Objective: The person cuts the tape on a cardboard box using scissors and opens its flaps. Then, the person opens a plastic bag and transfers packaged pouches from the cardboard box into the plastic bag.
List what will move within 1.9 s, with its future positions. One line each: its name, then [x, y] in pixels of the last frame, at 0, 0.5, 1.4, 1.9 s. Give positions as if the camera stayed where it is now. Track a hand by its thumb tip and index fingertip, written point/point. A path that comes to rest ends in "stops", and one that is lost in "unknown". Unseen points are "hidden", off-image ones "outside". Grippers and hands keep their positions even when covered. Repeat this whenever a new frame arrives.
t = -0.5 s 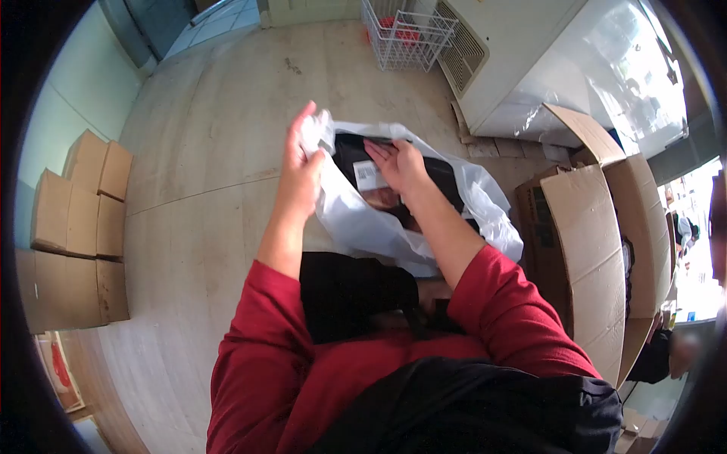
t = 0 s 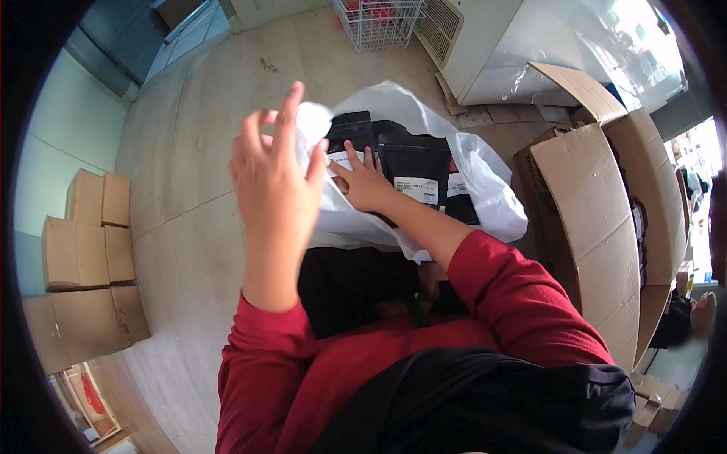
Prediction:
black pouch with white label: [350, 157] [369, 174] [361, 163] [361, 163]
left hand: [323, 149]/[324, 97] [369, 184]/[355, 153] [390, 202]/[388, 159] [391, 211]/[398, 177]
right hand: [333, 182]/[326, 158] [426, 226]/[413, 185] [409, 198]/[388, 178] [700, 151]/[680, 109]

